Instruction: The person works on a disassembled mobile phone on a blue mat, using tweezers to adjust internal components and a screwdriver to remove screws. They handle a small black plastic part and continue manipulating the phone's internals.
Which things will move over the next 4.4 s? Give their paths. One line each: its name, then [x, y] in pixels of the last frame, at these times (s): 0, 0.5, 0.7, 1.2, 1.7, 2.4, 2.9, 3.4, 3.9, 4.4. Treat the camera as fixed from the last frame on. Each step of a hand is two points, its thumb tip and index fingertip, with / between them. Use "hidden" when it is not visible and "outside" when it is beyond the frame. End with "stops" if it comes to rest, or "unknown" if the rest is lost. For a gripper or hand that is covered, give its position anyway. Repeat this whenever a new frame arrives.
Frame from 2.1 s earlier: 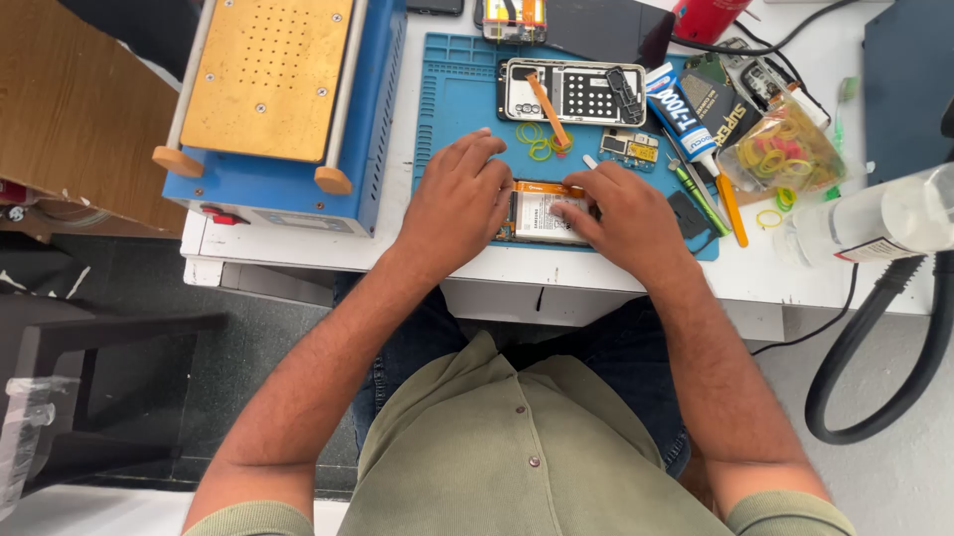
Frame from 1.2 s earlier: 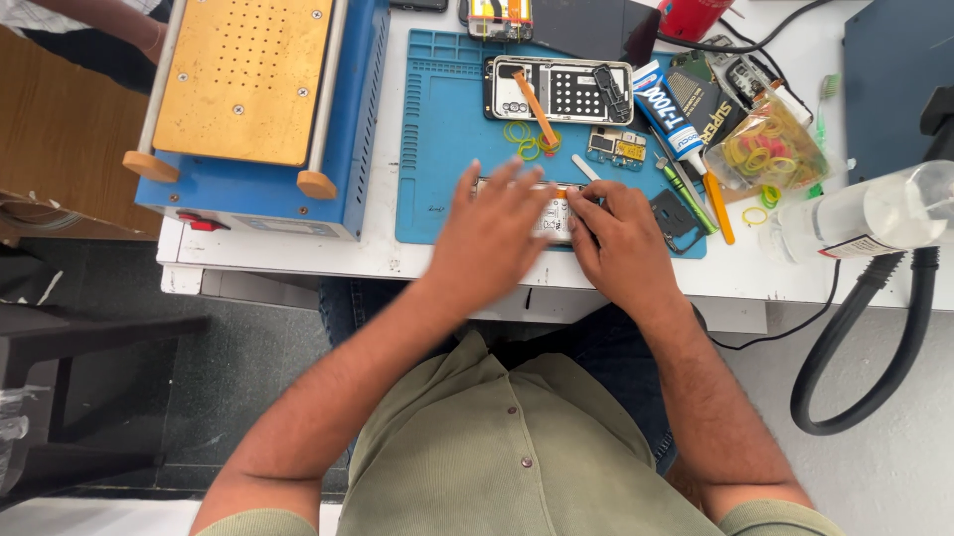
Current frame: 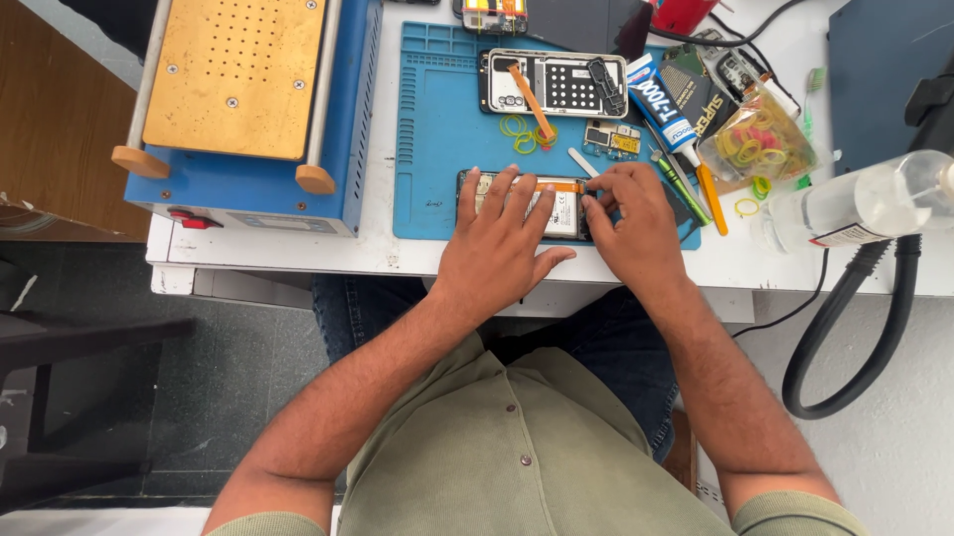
orange phone flex cable: [549, 186] [551, 184] [552, 183] [550, 187] [549, 188] [550, 189] [541, 188] [529, 189] [504, 189] hidden
left hand: [568, 255]/[543, 192] [567, 251]/[545, 189] [566, 252]/[544, 189] [567, 252]/[542, 194] [568, 250]/[543, 194] [559, 242]/[542, 204] [556, 238]/[543, 204] [547, 240]/[541, 219] [496, 226]/[475, 177] [500, 227]/[478, 178]
right hand: [589, 202]/[591, 186] [587, 200]/[585, 184] [589, 201]/[582, 181] [588, 200]/[584, 183] [587, 202]/[583, 185] [590, 194]/[577, 183] [559, 188]/[534, 179] [539, 185]/[507, 171] [500, 180]/[498, 172] [504, 176]/[509, 168]

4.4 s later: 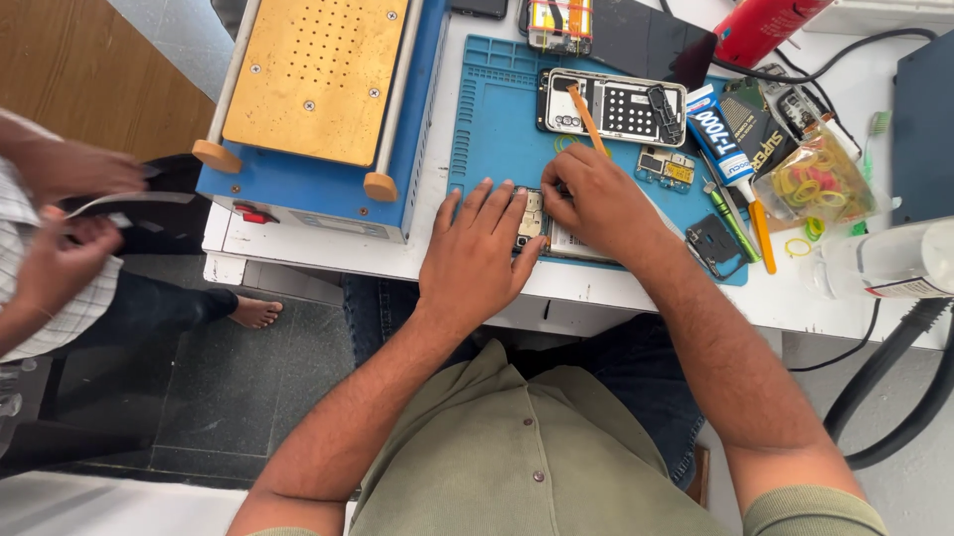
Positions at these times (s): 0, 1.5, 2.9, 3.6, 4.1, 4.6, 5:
metal tweezers: [721, 186] [721, 186] [714, 188] [714, 182] [764, 181] [782, 175] [822, 171]
green screwdriver: [732, 223] [732, 223] [732, 223] [704, 204] [729, 228] stops
small black plastic part: hidden hidden hidden hidden [734, 179] [728, 189] [726, 196]
right hand: [545, 193]/[551, 185] [565, 185]/[563, 176] [724, 206]/[733, 207] [708, 198]/[713, 193] [753, 190]/[759, 184] [788, 178]/[788, 168] [832, 166]/[833, 159]

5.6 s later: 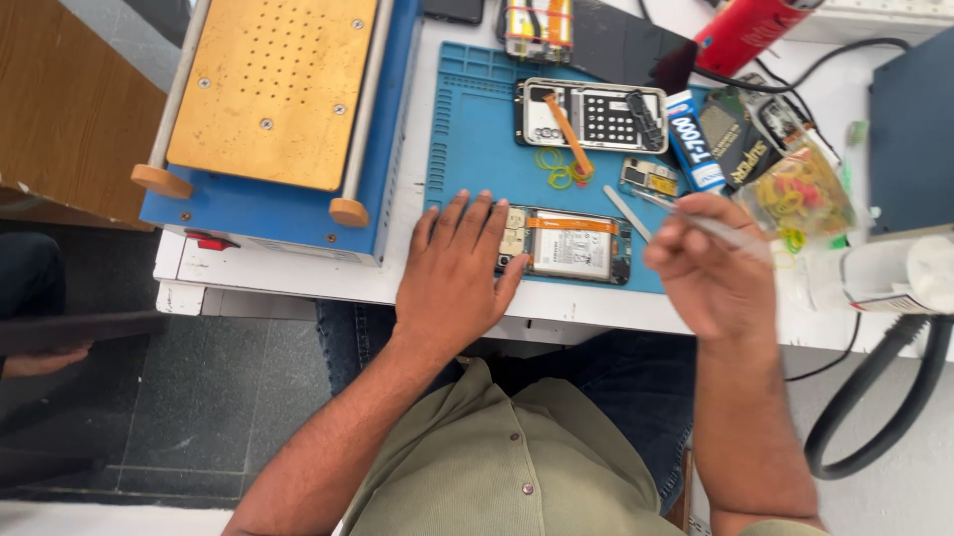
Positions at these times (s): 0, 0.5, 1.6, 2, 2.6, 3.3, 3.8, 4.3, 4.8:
metal tweezers: [701, 223] [627, 177] [607, 210] [604, 213] [603, 193] [601, 193] [601, 193] [603, 193] [595, 200]
left hand: [519, 258]/[497, 204] [528, 266]/[505, 210] [533, 268]/[508, 211] [533, 270]/[508, 213] [532, 269]/[507, 213] [531, 268]/[505, 206] [492, 245]/[514, 210] stops
right hand: [699, 235]/[688, 202] [582, 188]/[581, 180] [565, 219]/[575, 204] [561, 219]/[573, 204] [556, 206]/[570, 191] [556, 205]/[572, 193] [552, 207]/[570, 193] [554, 203]/[571, 191] [548, 209]/[562, 196]

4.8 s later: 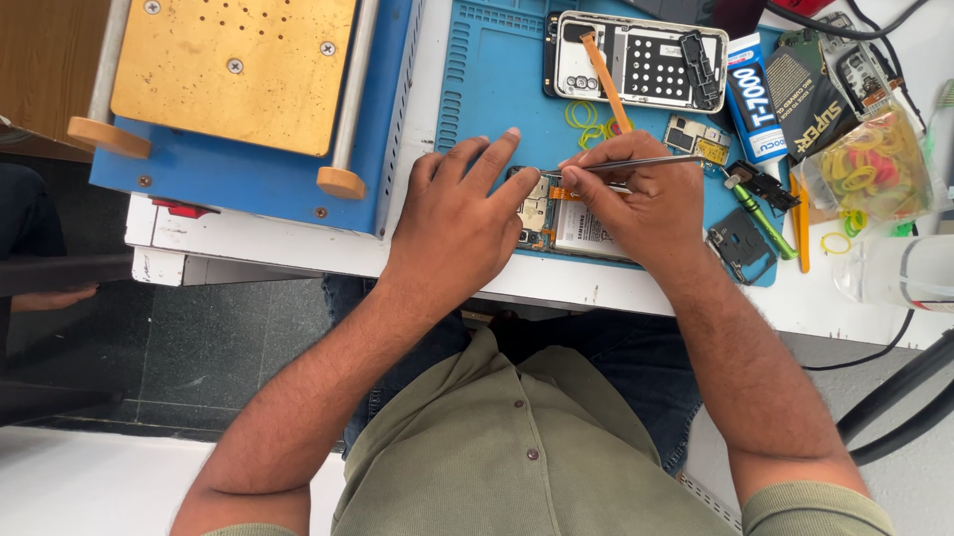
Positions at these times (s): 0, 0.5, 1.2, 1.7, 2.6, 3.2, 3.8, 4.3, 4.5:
metal tweezers: [626, 165] [622, 165] [624, 167] [623, 165] [619, 196] [619, 202] [631, 178] [637, 152] [637, 151]
right hand: [571, 172]/[589, 159] [573, 172]/[589, 158] [577, 170]/[593, 162] [575, 168]/[593, 161] [570, 189]/[587, 177] [571, 193]/[588, 183] [576, 175]/[596, 165] [576, 159]/[602, 146] [575, 161]/[602, 145]

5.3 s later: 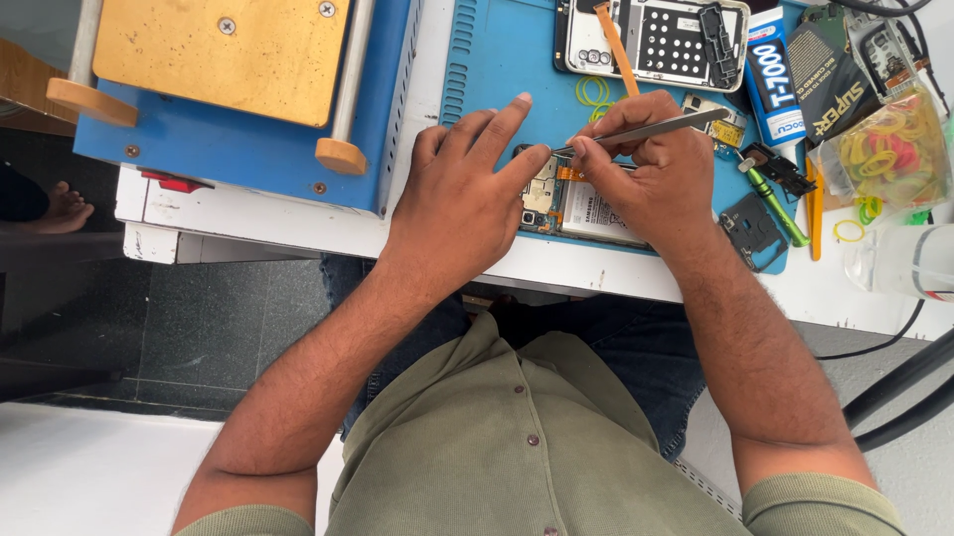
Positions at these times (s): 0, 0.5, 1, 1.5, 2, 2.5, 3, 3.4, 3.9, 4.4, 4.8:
metal tweezers: [644, 132] [643, 134] [643, 134] [642, 137] [642, 140] [638, 138] [632, 137] [656, 127] [676, 131] [625, 149] [605, 156]
left hand: [509, 187]/[536, 153] [501, 183]/[527, 139] [500, 184]/[533, 146] [510, 178]/[531, 154] [498, 188]/[527, 139] [504, 181]/[532, 149] [502, 179]/[528, 150] [500, 179]/[522, 152] [497, 181]/[521, 152] [502, 191]/[522, 137] [548, 226]/[531, 165]
right hand: [581, 139]/[609, 124] [581, 140]/[609, 127] [580, 141]/[608, 129] [579, 144]/[604, 130] [581, 145]/[604, 133] [578, 143]/[600, 132] [574, 144]/[597, 132] [595, 131]/[618, 116] [615, 126]/[634, 114] [594, 163]/[602, 146] [577, 167]/[581, 149]

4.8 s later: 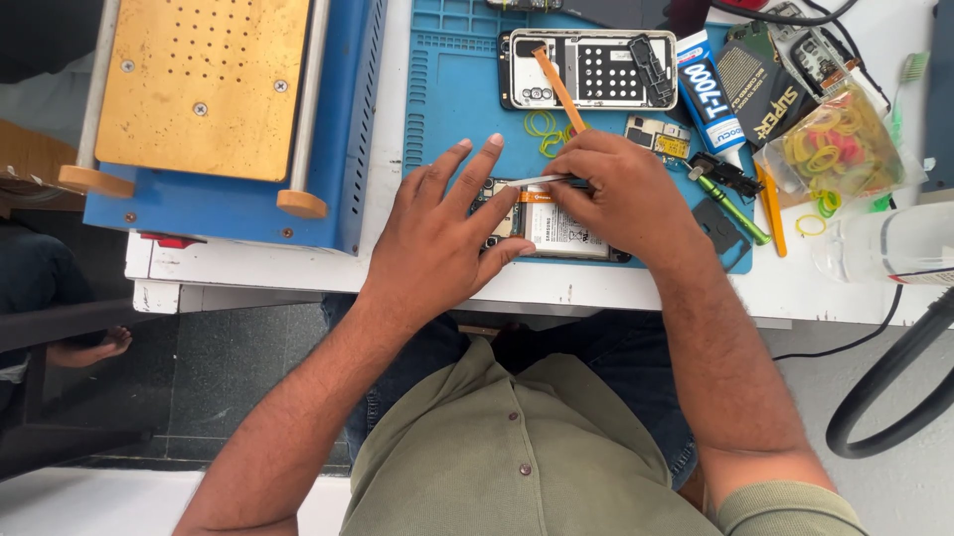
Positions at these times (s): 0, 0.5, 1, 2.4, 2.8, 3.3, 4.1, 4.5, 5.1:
metal tweezers: [574, 179] [588, 162] [764, 131] [626, 199] [620, 198] [608, 213] [604, 218] [601, 217] [753, 194]
right hand: [550, 191]/[551, 174] [564, 167]/[559, 152] [763, 115]/[684, 131] [594, 193]/[592, 187] [589, 194]/[591, 186] [570, 212]/[571, 201] [569, 212]/[570, 203] [568, 214]/[568, 204] [743, 179]/[706, 179]

